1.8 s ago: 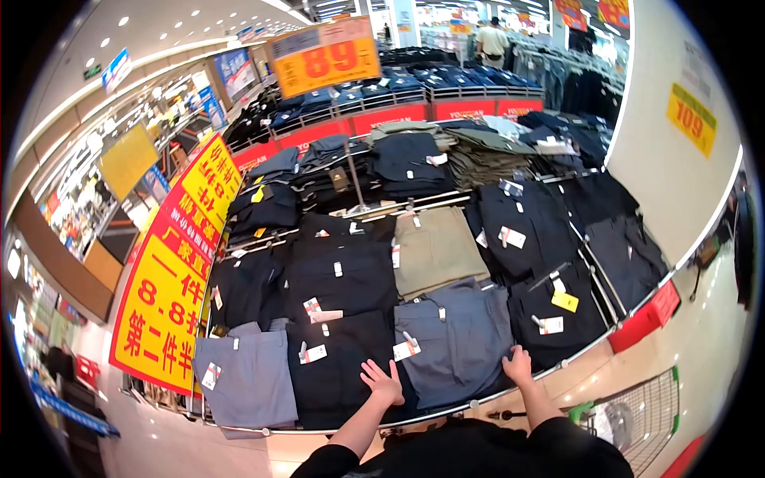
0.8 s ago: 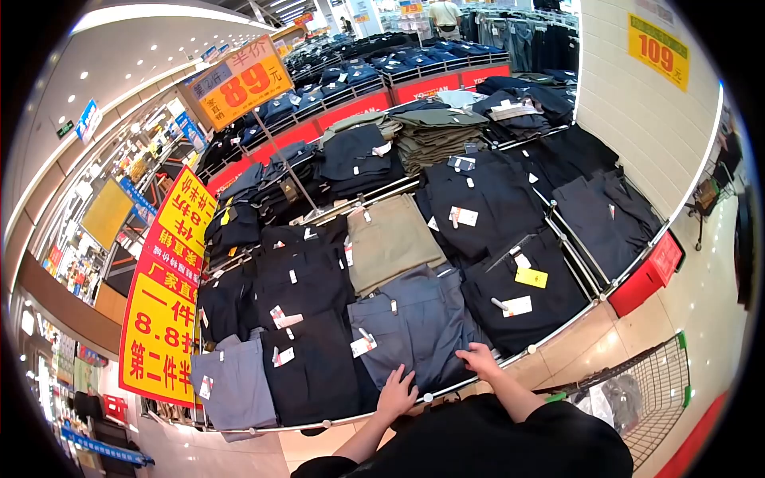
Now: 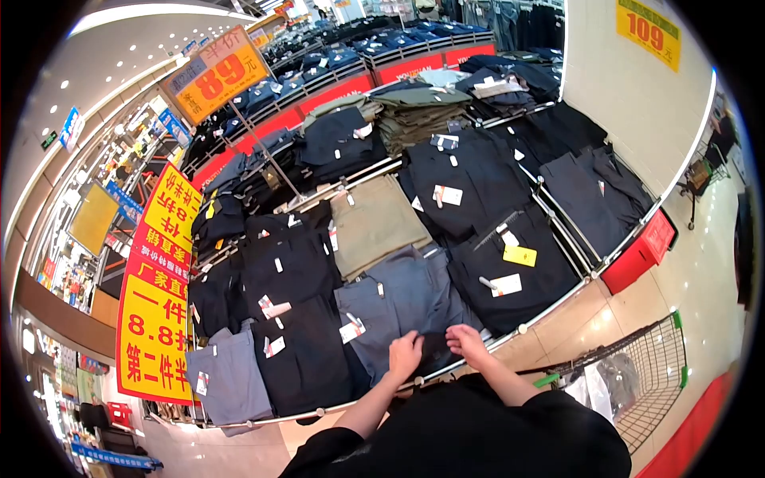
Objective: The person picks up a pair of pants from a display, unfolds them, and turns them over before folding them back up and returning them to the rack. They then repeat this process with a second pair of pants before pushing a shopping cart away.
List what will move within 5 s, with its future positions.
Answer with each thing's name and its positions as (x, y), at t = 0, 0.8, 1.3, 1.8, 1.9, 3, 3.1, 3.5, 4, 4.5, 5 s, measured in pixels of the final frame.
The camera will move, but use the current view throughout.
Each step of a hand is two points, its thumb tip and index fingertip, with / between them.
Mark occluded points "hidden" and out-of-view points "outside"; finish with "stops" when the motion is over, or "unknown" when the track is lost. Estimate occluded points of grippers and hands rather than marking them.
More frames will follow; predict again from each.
shopping cart with green corners: (622, 382) (622, 382) (622, 382) (622, 382) (622, 382) (622, 382) (622, 382) (608, 399) (619, 400) (634, 389) (651, 373)
left hand: (422, 338)/(417, 338) (420, 368)/(410, 349) (411, 378)/(408, 365) (381, 393)/(387, 381) (374, 395)/(383, 382) (395, 435)/(405, 441) (405, 448)/(414, 454) outside outside (553, 466)/(534, 463) (546, 451)/(533, 459)
right hand: (452, 329)/(446, 331) (446, 295)/(428, 304) (415, 284)/(421, 280) (419, 288)/(424, 271) (416, 289)/(423, 271) (450, 356)/(466, 340) (467, 378)/(481, 362) outside (550, 474)/outside (568, 436)/(576, 439) (605, 412)/(611, 416)

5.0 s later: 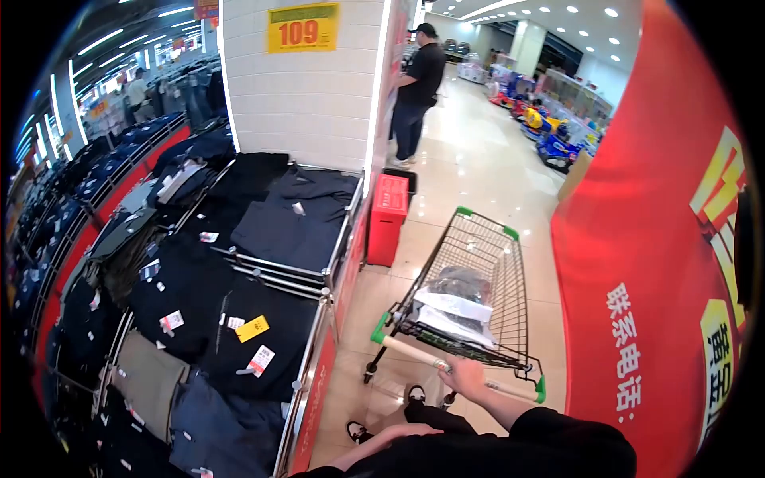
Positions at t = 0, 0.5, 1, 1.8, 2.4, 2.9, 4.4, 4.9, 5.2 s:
shopping cart with green corners: (461, 299) (479, 273) (489, 250) (445, 179) stops
left hand: (431, 433)/(431, 444) (440, 403)/(441, 407) (439, 390)/(441, 396) (384, 383)/(384, 389) (354, 382)/(355, 385) (342, 354)/(342, 354) (345, 349)/(345, 348) (342, 339)/(339, 340) (344, 338)/(340, 340)
right hand: (439, 372)/(450, 367) (460, 327)/(467, 320) (473, 293)/(479, 289) (399, 326)/(394, 305) (323, 341)/(313, 334) (314, 290)/(307, 287) (322, 295)/(319, 295) stops

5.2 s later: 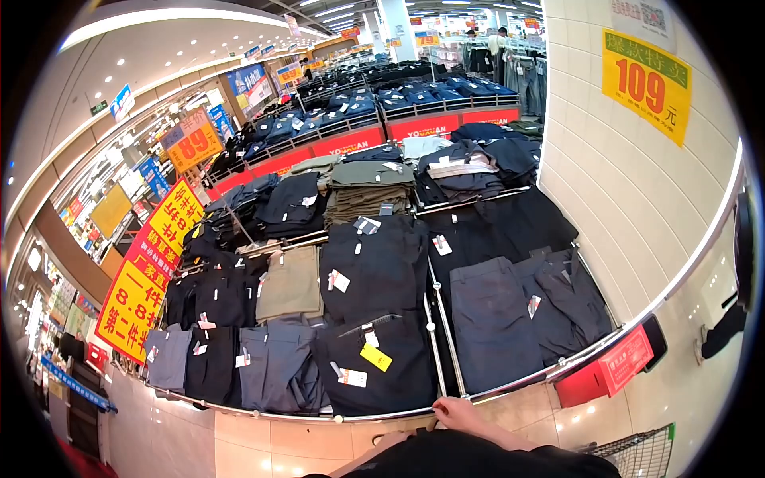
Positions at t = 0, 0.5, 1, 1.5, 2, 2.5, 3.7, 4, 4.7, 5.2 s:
left hand: (413, 439)/(414, 435) (414, 441)/(413, 436) (415, 441)/(413, 435) (413, 438)/(413, 435) (416, 448)/(416, 442) (421, 447)/(424, 446) (283, 420)/(294, 412) (277, 420)/(297, 418) stops
right hand: (437, 411)/(437, 407) (438, 412)/(438, 408) (437, 413)/(437, 409) (435, 430)/(436, 429) (427, 453)/(420, 447) (433, 446)/(427, 442) (501, 362)/(507, 351) (491, 376)/(493, 359) (486, 390)/(484, 377) (486, 388)/(488, 375)

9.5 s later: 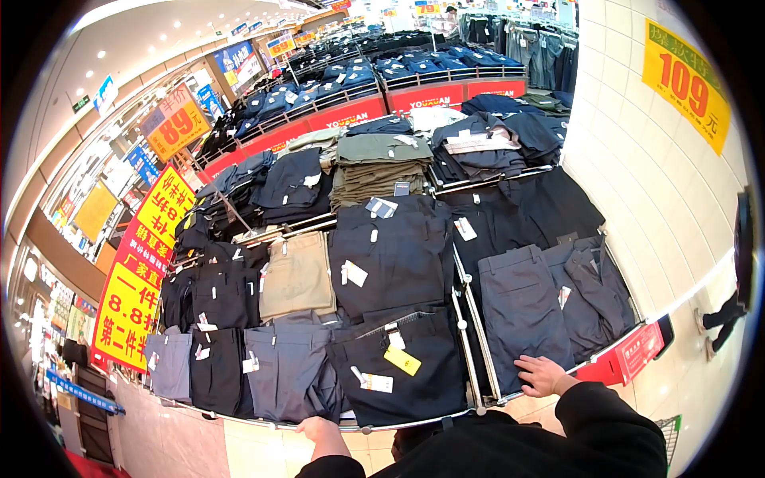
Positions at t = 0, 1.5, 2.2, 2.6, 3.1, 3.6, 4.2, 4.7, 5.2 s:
left hand: (295, 433)/(315, 426) (393, 355)/(381, 335) (352, 336)/(343, 326) (353, 359)/(337, 347) (375, 388)/(347, 371) (379, 392)/(351, 375) (355, 382)/(345, 376) (350, 378)/(346, 380) (346, 369)/(342, 365)
right hand: (524, 388)/(523, 376) (505, 381)/(512, 375) (420, 375)/(420, 360) (409, 390)/(406, 362) (411, 404)/(412, 376) (414, 410)/(412, 387) (416, 409)/(412, 389) unknown

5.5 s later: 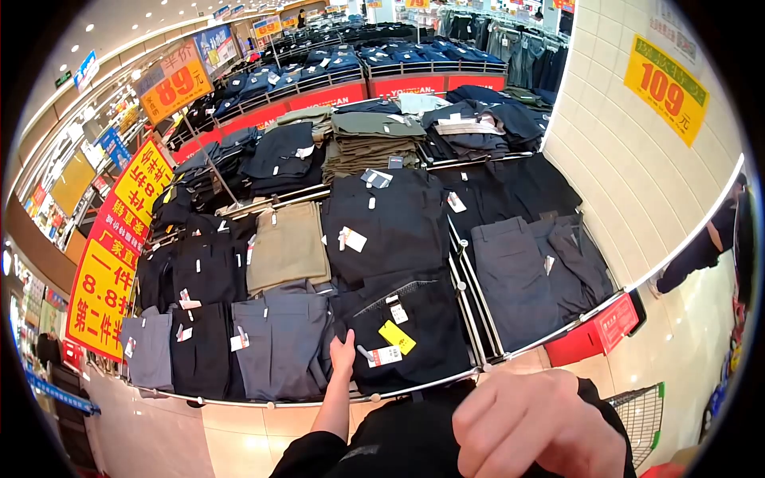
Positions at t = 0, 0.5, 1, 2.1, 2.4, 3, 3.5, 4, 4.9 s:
left hand: (350, 332)/(345, 330) (350, 336)/(345, 335) (348, 336)/(348, 346) (382, 327)/(389, 329) (378, 327)/(381, 330) (395, 347)/(389, 343) (414, 348)/(396, 341) (409, 342)/(394, 343) (411, 339)/(394, 340)
right hand: (450, 403)/(400, 360) (577, 460)/outside (417, 369)/(415, 343) (424, 369)/(418, 344) (426, 368)/(419, 344) (430, 333)/(441, 305) (402, 307)/(413, 298) (409, 302)/(415, 293) (425, 302)/(441, 297)

